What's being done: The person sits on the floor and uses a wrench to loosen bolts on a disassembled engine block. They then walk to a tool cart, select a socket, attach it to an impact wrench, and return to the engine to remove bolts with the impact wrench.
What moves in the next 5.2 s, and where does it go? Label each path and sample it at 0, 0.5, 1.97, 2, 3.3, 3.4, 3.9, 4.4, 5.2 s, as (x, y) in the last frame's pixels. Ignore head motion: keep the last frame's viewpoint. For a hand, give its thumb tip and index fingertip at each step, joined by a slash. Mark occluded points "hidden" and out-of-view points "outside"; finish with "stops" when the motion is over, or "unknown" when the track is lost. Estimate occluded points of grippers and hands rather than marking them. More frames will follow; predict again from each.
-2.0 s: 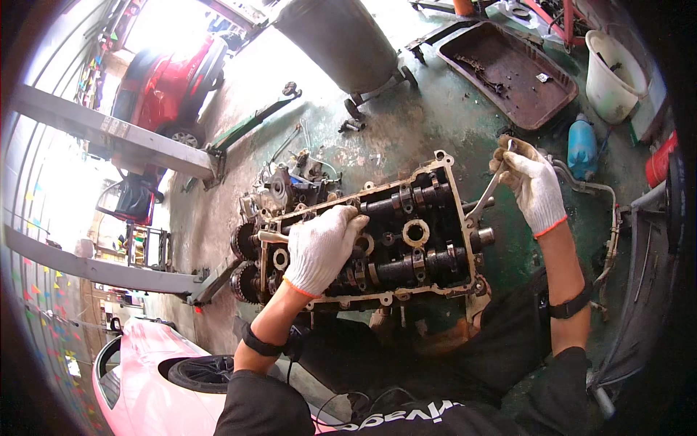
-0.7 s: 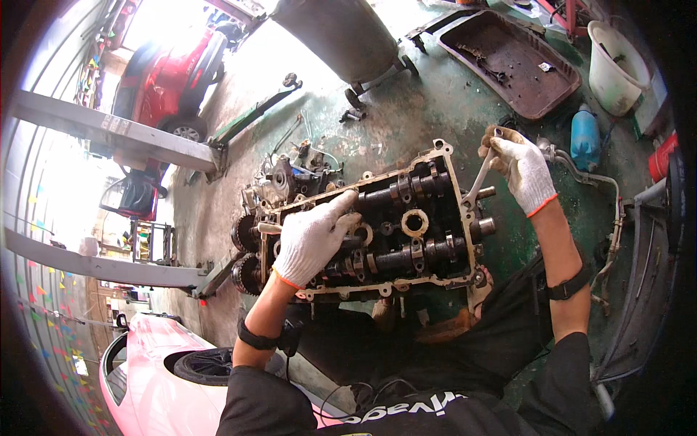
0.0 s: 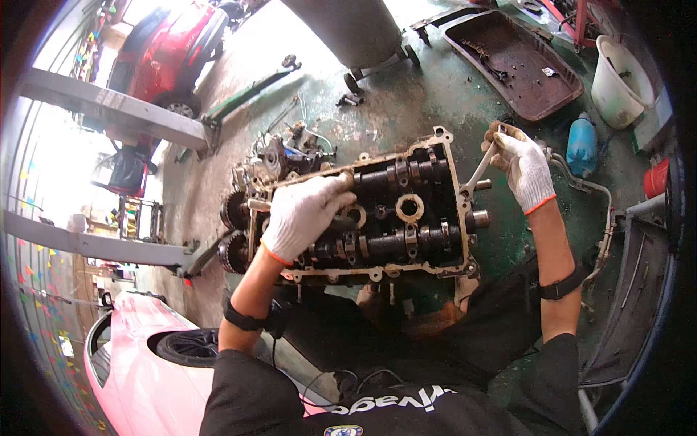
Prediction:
silver L-shaped socket wrench: (480, 167) (483, 173) (500, 175) (492, 178) hidden hidden (444, 298) (448, 294) hidden
left hand: (348, 198)/(345, 181) (341, 178)/(328, 184) (281, 236)/(283, 226) (286, 236)/(285, 215) (412, 295)/(414, 287) (411, 291)/(415, 277) (407, 285)/(408, 279) (420, 288)/(420, 286) (202, 337)/(213, 333)
right hand: (501, 131)/(493, 125) (502, 131)/(495, 124) (524, 130)/(514, 130) (515, 131)/(505, 132) (450, 288)/(443, 290) (447, 288)/(444, 291) (458, 281)/(453, 285) (442, 309)/(461, 308) (256, 334)/(278, 337)

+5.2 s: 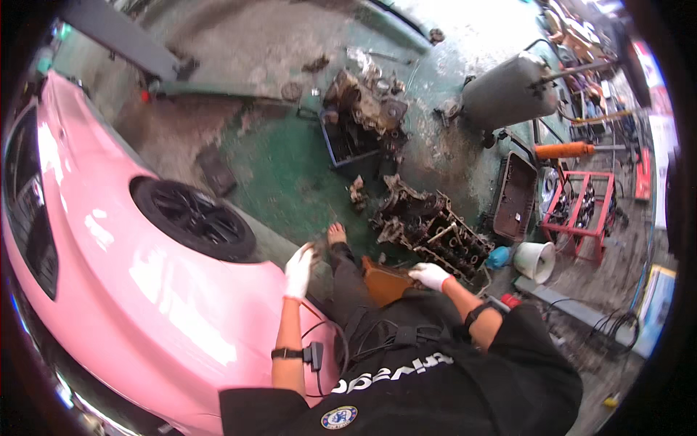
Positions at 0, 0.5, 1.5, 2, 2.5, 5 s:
left hand: (307, 249)/(311, 244) (237, 262)/(244, 269) (216, 79)/(216, 87) outside outside outside
right hand: (410, 275)/(409, 276) (405, 183)/(403, 188) (383, 82)/(385, 86) (381, 46)/(375, 47) (428, 5)/(426, 5) outside

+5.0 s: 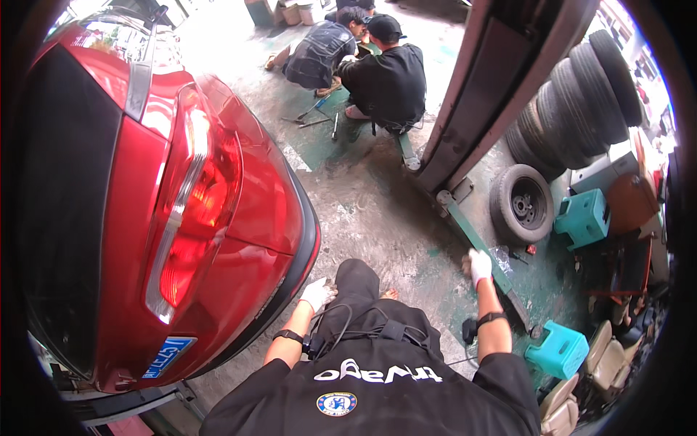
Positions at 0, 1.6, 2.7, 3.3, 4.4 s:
deep metal socket: hidden hidden hidden (328, 89) (327, 128)
left hand: (325, 283)/(334, 283) (312, 113)/(316, 112) (320, 113)/(325, 115) (336, 99)/(330, 98) (332, 136)/(333, 139)
right hand: (470, 252)/(467, 257) (346, 85)/(352, 79) (341, 93)/(341, 95) stops

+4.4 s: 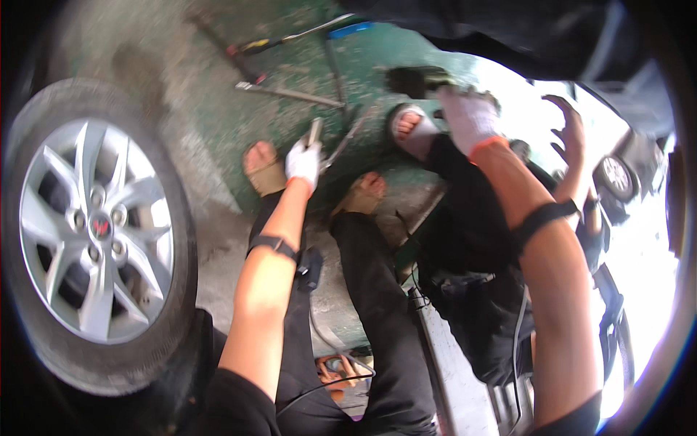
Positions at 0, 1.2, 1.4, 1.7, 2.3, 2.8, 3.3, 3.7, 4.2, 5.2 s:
green cordless impact wrench: (423, 82) hidden outside outside (300, 417) outside outside (217, 425) (180, 412) (103, 395)
deep metal socket: (315, 132) (318, 152) (318, 152) (318, 152) hidden hidden hidden hidden hidden hidden
left hand: (317, 144)/(316, 140) outside outside outside/(293, 427) (333, 432)/(326, 416) (304, 428)/(299, 421) outside (212, 427)/(212, 425) (176, 412)/(175, 411) (92, 389)/(93, 391)
right hand: (451, 111)/(446, 100) outside outside (275, 434)/(276, 429) (310, 418)/(310, 415) outside outside (221, 423)/(216, 420) (182, 412)/(179, 409) (109, 396)/(101, 393)

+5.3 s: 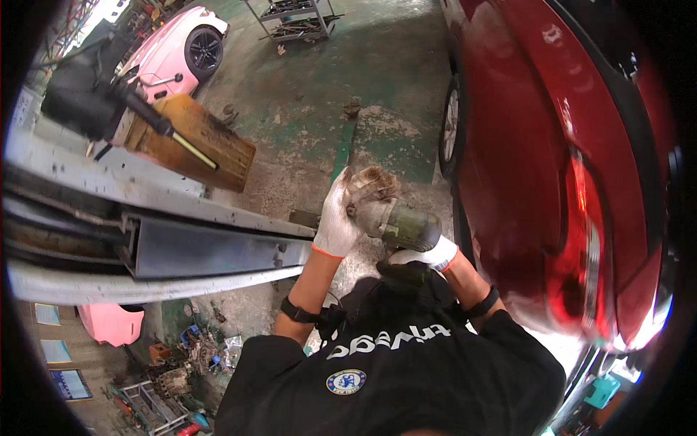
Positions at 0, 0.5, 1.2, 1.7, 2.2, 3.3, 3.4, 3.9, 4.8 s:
green cordless impact wrench: (401, 227) (378, 61) (348, 20) (326, 7) (348, 8) (349, 22) (345, 24) (319, 33) (270, 56)
left hand: (337, 173)/(372, 172) (347, 33)/(359, 33) (338, 17)/(341, 25) (317, 5)/(320, 10) (272, 42)/(275, 43) outside outside outside (261, 10)/(260, 7)
right hand: (389, 262)/(375, 224) (376, 86)/(368, 71) (352, 17)/(351, 19) (329, 4)/(326, 6) (345, 12)/(349, 14) (344, 23)/(345, 29) (338, 25)/(339, 31) (294, 35)/(295, 40) (261, 56)/(261, 58)

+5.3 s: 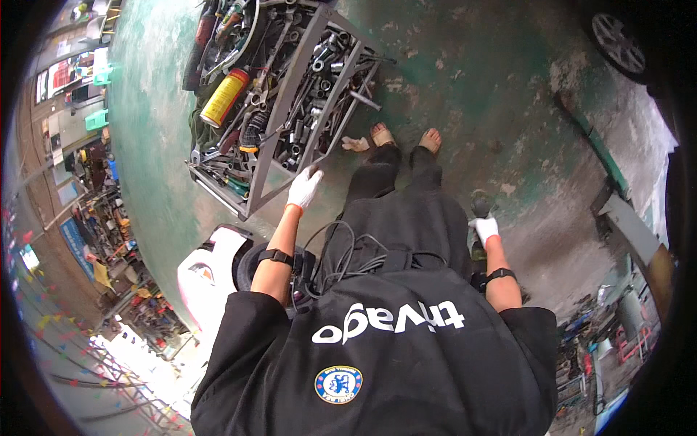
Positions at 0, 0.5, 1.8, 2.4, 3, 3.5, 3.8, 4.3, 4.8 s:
green cordless impact wrench: (480, 207) (457, 220) (406, 230) (422, 223) (417, 218) stops
long dark socket extension bar: hidden hidden hidden hidden hidden hidden hidden (275, 144) (288, 152)
left hand: (319, 174)/(316, 170) (293, 153)/(289, 149) (330, 128)/(312, 117) (293, 113)/(276, 108) (297, 111)/(280, 98) (288, 114)/(282, 107) (272, 106)/(267, 106) (281, 122)/(276, 118) (296, 130)/(287, 124)
right hand: (471, 223)/(474, 217) (452, 226)/(462, 214) (418, 238)/(421, 219) (427, 231)/(436, 217) (429, 226)/(430, 210) stops

